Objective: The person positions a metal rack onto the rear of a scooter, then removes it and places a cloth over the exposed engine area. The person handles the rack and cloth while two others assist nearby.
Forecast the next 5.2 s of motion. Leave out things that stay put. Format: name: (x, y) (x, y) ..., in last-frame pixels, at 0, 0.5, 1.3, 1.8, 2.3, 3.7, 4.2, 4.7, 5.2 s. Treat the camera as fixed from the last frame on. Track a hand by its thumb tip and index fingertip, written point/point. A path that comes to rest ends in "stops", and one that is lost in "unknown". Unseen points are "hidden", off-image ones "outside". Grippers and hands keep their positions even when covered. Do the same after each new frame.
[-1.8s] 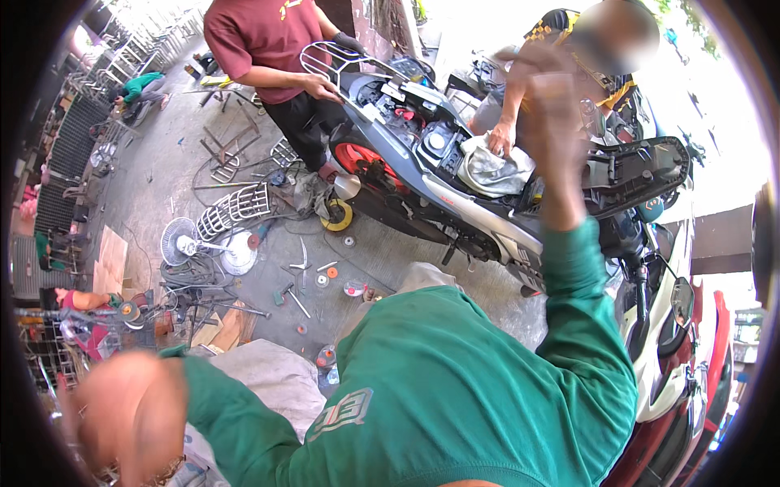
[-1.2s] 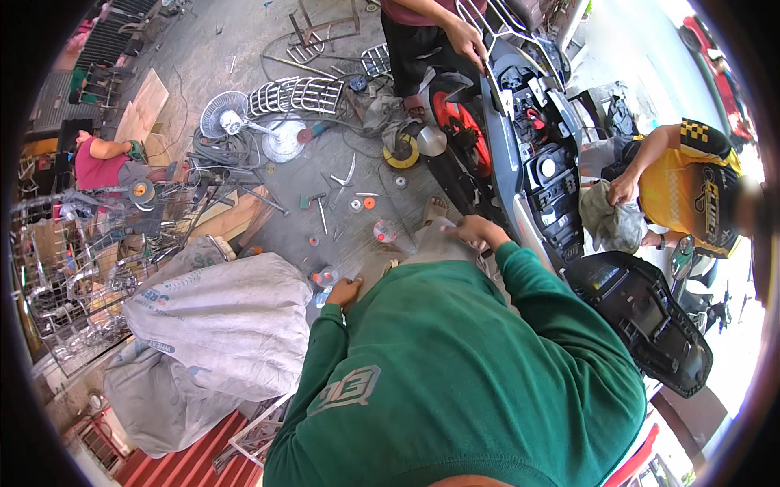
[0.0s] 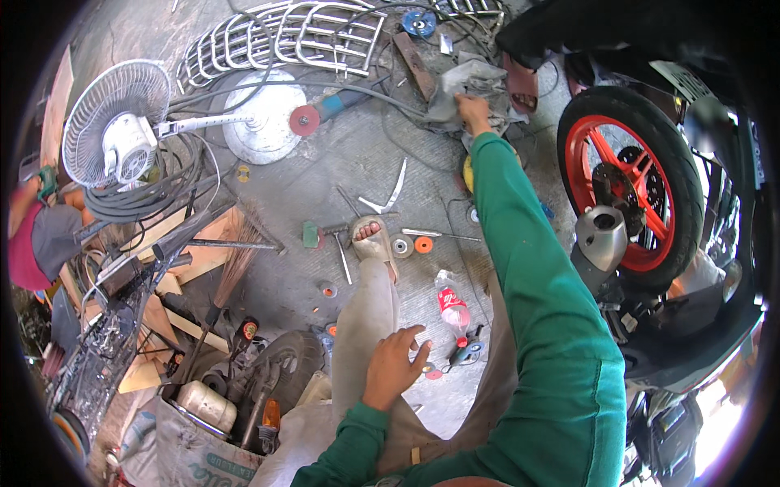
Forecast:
gray-blue cloth: (468, 90) (514, 354) hidden hidden (711, 397) outside (571, 442) (545, 456) (523, 455)
left hand: (430, 344)/(422, 331) (433, 329)/(403, 305) unknown
right hand: (453, 94)/(457, 98) (690, 429)/(682, 399) unknown

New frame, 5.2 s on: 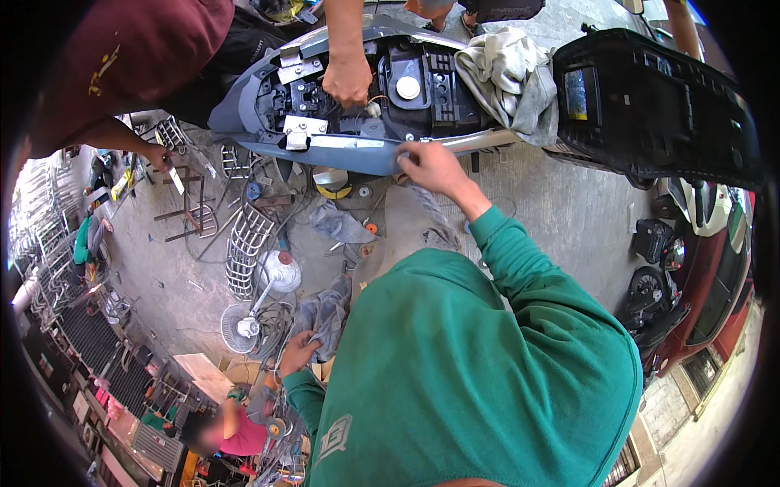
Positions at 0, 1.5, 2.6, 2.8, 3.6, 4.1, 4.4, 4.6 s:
gray-blue cloth: (327, 298) (331, 270) (301, 329) (300, 327) (339, 146) (347, 129) (355, 136) (353, 132)
left hand: (319, 345)/(318, 340) (316, 338)/(314, 333) (277, 366)/(268, 353) (258, 363)/(247, 349) (298, 228)/(286, 217) (330, 185)/(318, 178) (345, 172)/(336, 166) (310, 163)/(302, 161)
right hand: (403, 163)/(400, 158) (400, 126)/(405, 120) (322, 290)/(314, 281) (331, 305)/(326, 288) (379, 66)/(383, 49) (339, 102)/(337, 84) (340, 96)/(328, 86) (345, 83)/(334, 73)

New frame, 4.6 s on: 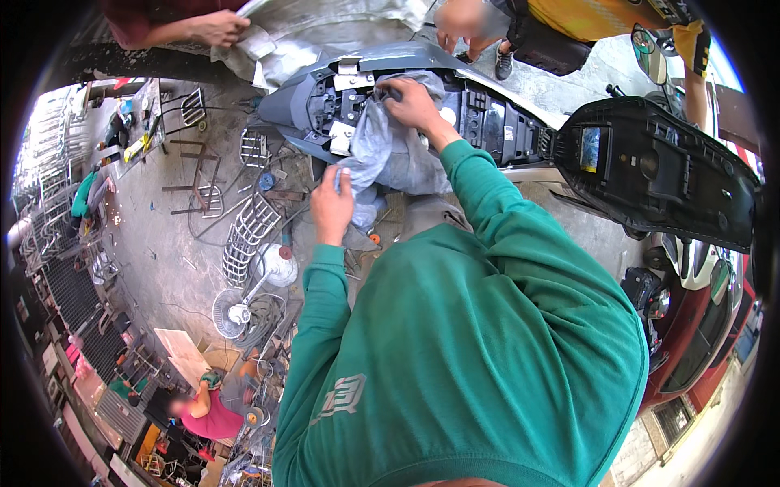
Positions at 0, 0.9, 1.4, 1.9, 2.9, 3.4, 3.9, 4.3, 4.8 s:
gray-blue cloth: (390, 149) (412, 235) (470, 220) (402, 160) (399, 162) (409, 166) (411, 164) (409, 165) (402, 168)
left hand: (348, 169)/(339, 165) (288, 279)/(280, 263) (357, 263)/(351, 247) (353, 187)/(346, 179) (342, 178)/(342, 157) (361, 163)/(350, 164) (356, 164)/(344, 164) (354, 166)/(344, 167) (338, 160)/(319, 164)
right hand: (390, 102)/(381, 89) (509, 177)/(502, 164) (633, 118)/(641, 101) (407, 101)/(407, 84) (375, 128)/(379, 98) (376, 145)/(380, 131) (376, 144)/(378, 137) (375, 147)/(380, 135) (367, 139)/(376, 129)

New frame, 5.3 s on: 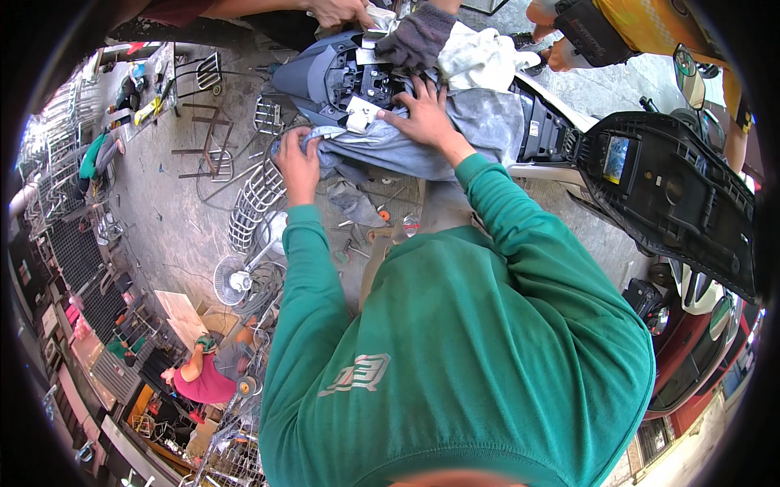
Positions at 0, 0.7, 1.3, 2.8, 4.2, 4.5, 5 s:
gray-blue cloth: (412, 146) (413, 144) (407, 141) (399, 139) stops
left hand: (317, 139)/(305, 133) (312, 103)/(308, 94) (316, 122)/(315, 101) (270, 79)/(265, 67) (341, 128)/(341, 101) (344, 131)/(339, 99) (347, 130)/(339, 98)
right hand: (381, 118)/(397, 102) (379, 116)/(395, 98) (381, 114)/(395, 87) (386, 114)/(401, 84) (374, 130)/(388, 85) stops

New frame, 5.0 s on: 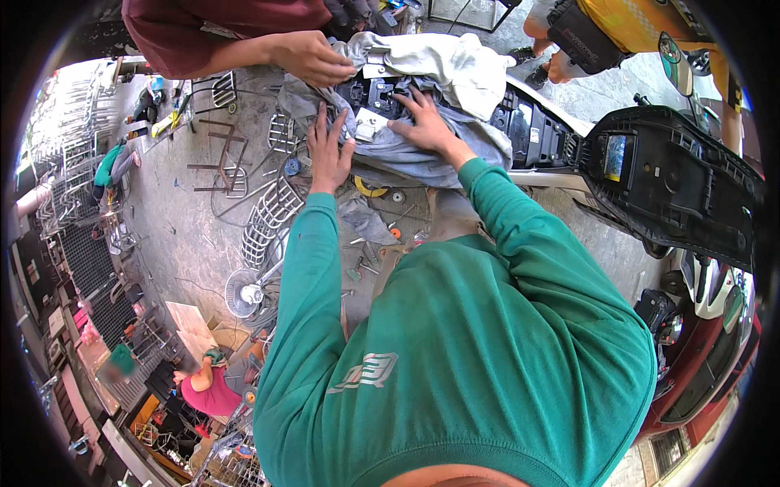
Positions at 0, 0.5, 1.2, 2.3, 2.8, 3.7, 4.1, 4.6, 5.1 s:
gray-blue cloth: (402, 152) (402, 152) (405, 147) (402, 149) (397, 150) (403, 147) (395, 144) (387, 146) (390, 147)
left hand: (356, 141)/(348, 110) (351, 142)/(343, 111) (345, 122)/(329, 109) (351, 112)/(310, 90) (357, 111)/(308, 86) (349, 100)/(327, 60) (354, 106)/(358, 104) (310, 109)/(276, 103) (318, 79)/(308, 75)
right hand: (387, 129)/(396, 95) (389, 126)/(395, 104) (403, 106)/(411, 84) (386, 118)/(392, 105) (371, 105)/(372, 95) (383, 127)/(380, 126) (391, 101)/(383, 95) (365, 94)/(364, 87) (367, 98)/(371, 88)

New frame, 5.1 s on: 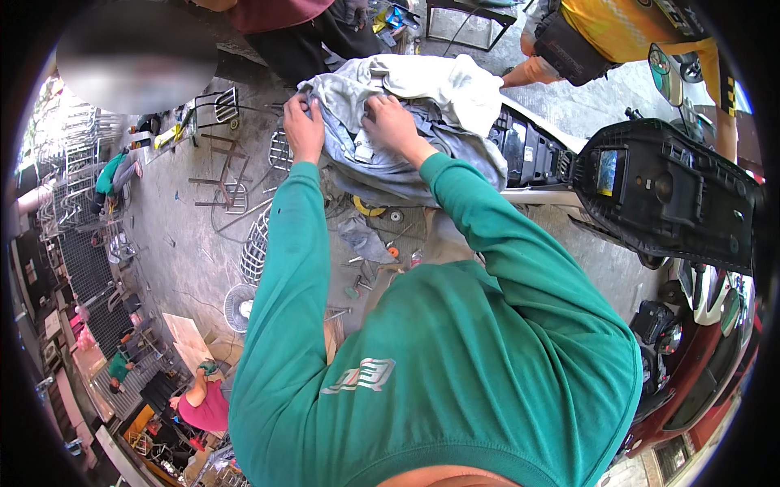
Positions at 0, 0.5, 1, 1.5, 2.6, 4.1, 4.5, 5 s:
gray-blue cloth: (388, 168) (389, 165) (396, 161) (405, 163) (408, 159) (391, 166) stops
left hand: (319, 100)/(309, 95) (329, 119)/(318, 100) (329, 107)/(318, 87) (378, 116)/(381, 99) (359, 96)/(363, 84) (365, 90)/(362, 63) (360, 104)/(354, 77) (353, 89)/(349, 75)
right hand: (366, 120)/(370, 109) (357, 148)/(360, 145) (408, 115)/(394, 111) (449, 201)/(447, 189) (455, 199)/(455, 187) (397, 69)/(400, 58) (399, 87)/(396, 66) (396, 86)/(395, 70)

